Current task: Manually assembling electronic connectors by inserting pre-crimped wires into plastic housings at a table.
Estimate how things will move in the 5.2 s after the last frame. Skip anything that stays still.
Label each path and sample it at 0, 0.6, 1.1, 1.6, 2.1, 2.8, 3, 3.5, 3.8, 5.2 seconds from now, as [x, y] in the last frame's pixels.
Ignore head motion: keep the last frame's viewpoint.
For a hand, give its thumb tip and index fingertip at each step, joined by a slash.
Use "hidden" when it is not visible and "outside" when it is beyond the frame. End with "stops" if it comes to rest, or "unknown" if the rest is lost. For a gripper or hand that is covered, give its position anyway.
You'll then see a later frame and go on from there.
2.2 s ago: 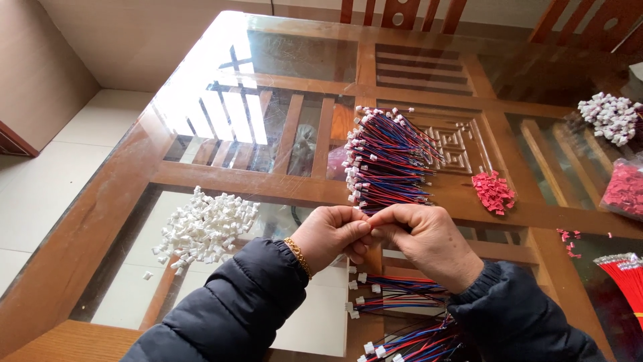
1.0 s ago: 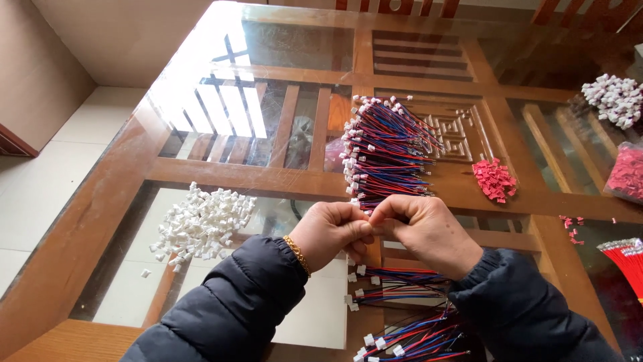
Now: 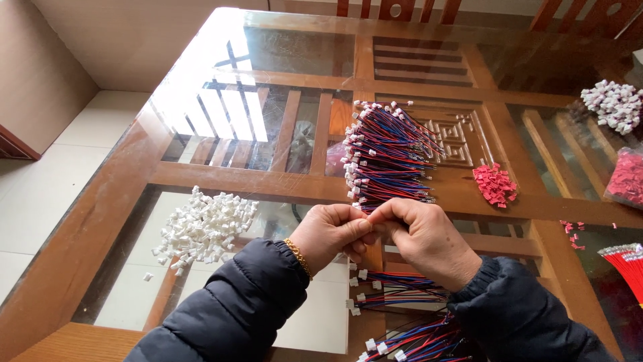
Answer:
red, blue and black wire harness with white connector: [371, 224] [366, 209] hidden hidden hidden hidden hidden hidden hidden hidden
red, blue and black wire harness with white connector: hidden [366, 276] [369, 239] [397, 253] [403, 253] [389, 245] [386, 228] [372, 211] [371, 212] [372, 225]
red, blue and black wire harness with white connector: hidden hidden hidden [405, 265] [412, 283] [412, 283] [412, 283] [412, 283] [412, 283] hidden
small red plastic clip: hidden hidden hidden hidden [486, 193] [449, 196] [389, 220] [366, 207] [365, 209] [369, 222]
left hand: [371, 222]/[373, 224] [365, 212]/[365, 197] [371, 212]/[378, 215] [368, 224]/[377, 216] [372, 232]/[379, 219] [363, 215]/[370, 208] [368, 217]/[369, 214] [362, 209]/[366, 199] [363, 210]/[364, 194] [369, 220]/[372, 222]
right hand: [378, 222]/[368, 226] [369, 280]/[379, 270] [373, 238]/[376, 238] [442, 200]/[431, 197] [496, 196]/[484, 195] [453, 201]/[453, 203] [401, 232]/[388, 224] [370, 214]/[368, 208] [367, 214]/[363, 210] [367, 228]/[366, 229]

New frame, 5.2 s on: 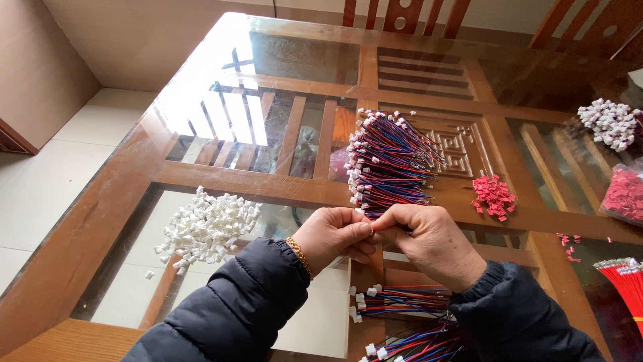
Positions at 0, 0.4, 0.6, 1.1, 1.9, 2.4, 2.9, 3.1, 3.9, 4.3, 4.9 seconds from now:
right hand: [370, 233]/[369, 234] [371, 233]/[370, 233] [370, 233]/[369, 234] [374, 231]/[368, 229] [373, 222]/[367, 220] [372, 219]/[364, 220] [374, 224]/[367, 225] [372, 227]/[364, 228] [376, 235]/[372, 233] [374, 240]/[373, 237] [372, 240]/[371, 239]

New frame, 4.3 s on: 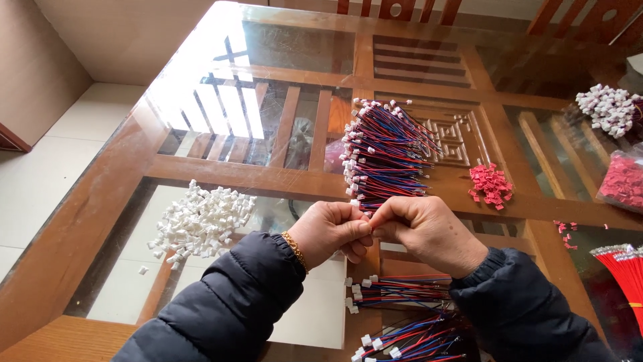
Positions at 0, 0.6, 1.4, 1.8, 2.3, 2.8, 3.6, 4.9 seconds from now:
red, blue and black wire harness with white connector: [372, 226] [370, 226] [371, 227] [369, 225] [368, 220] [366, 217] [366, 217] [365, 212]
left hand: [371, 225]/[371, 228] [369, 223]/[370, 228] [370, 224]/[369, 229] [370, 223]/[369, 229] [367, 216]/[368, 224] [366, 212]/[365, 220] [363, 206]/[362, 220] [358, 203]/[359, 213]
right hand: [369, 231]/[369, 229] [368, 231]/[367, 231] [367, 229]/[366, 230] [369, 230]/[366, 228] [377, 221]/[371, 219] [370, 222]/[366, 220] [368, 218]/[366, 214] [363, 215]/[361, 208]

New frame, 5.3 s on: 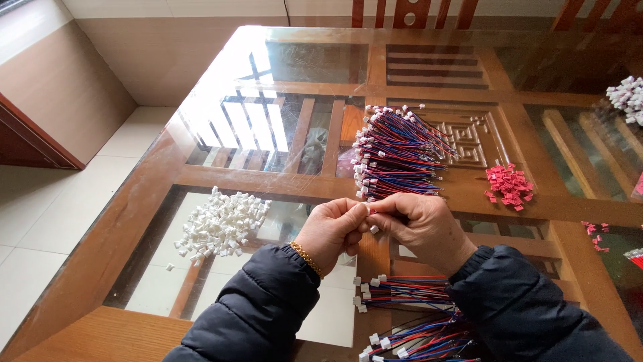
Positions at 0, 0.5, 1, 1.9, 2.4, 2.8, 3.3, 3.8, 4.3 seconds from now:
red, blue and black wire harness with white connector: hidden hidden hidden hidden [384, 240] [395, 234] [394, 223] [378, 224] [388, 226]
left hand: [366, 204]/[365, 214] [368, 206]/[368, 217] [372, 212]/[369, 222] [377, 214]/[370, 204] [374, 209]/[382, 213] [389, 232]/[386, 222] [376, 237]/[384, 226] [376, 225]/[371, 217] [376, 227]/[378, 225]
right hand: [368, 217]/[364, 211] [374, 216]/[368, 212] [373, 221]/[371, 219] [381, 231]/[384, 220] [390, 246]/[391, 248] [403, 232]/[400, 236] [402, 231]/[400, 234] [385, 226]/[376, 226] [398, 213]/[393, 214]

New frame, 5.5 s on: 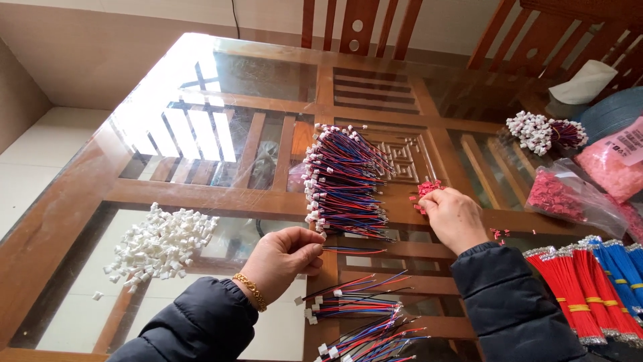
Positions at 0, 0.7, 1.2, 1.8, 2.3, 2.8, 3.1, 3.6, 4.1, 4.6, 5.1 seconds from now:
red, blue and black wire harness with white connector: [352, 249] [351, 250] [354, 250] [319, 241] [318, 240] [319, 243] [319, 241] [320, 243] [318, 243] [318, 250] [320, 250]
small red plastic clip: hidden [396, 220] [392, 210] [317, 241] [317, 242] [318, 245] [318, 243] [321, 245] [317, 245] stops
left hand: [321, 248]/[324, 246] [320, 247]/[323, 246] [319, 247]/[323, 241] [314, 240]/[318, 234] [314, 239]/[313, 227] [317, 240]/[315, 230] [318, 238]/[321, 238] [318, 241]/[317, 244] [317, 240]/[318, 247] [317, 246]/[315, 255] [321, 245]/[319, 257]
right hand: [422, 200]/[423, 206] [401, 212]/[404, 215] [395, 210]/[392, 207] [323, 243]/[320, 244] [318, 245]/[311, 242] [320, 244]/[317, 243] [320, 242]/[317, 240] [321, 250]/[320, 245] [320, 250]/[316, 245] [319, 256]/[318, 253] [321, 256]/[322, 257]

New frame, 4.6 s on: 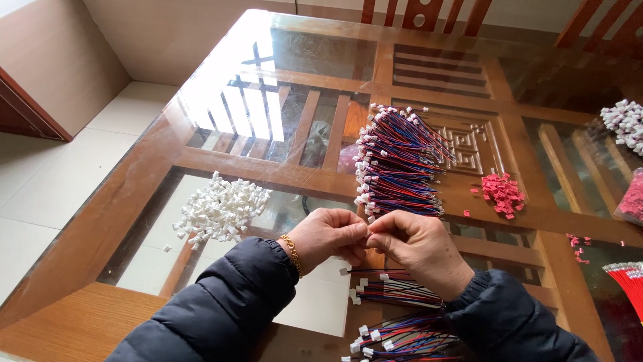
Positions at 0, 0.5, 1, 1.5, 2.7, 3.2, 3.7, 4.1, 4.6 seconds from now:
right hand: [369, 239]/[368, 236] [371, 239]/[372, 240] [370, 236]/[369, 233] [373, 231]/[372, 233] stops

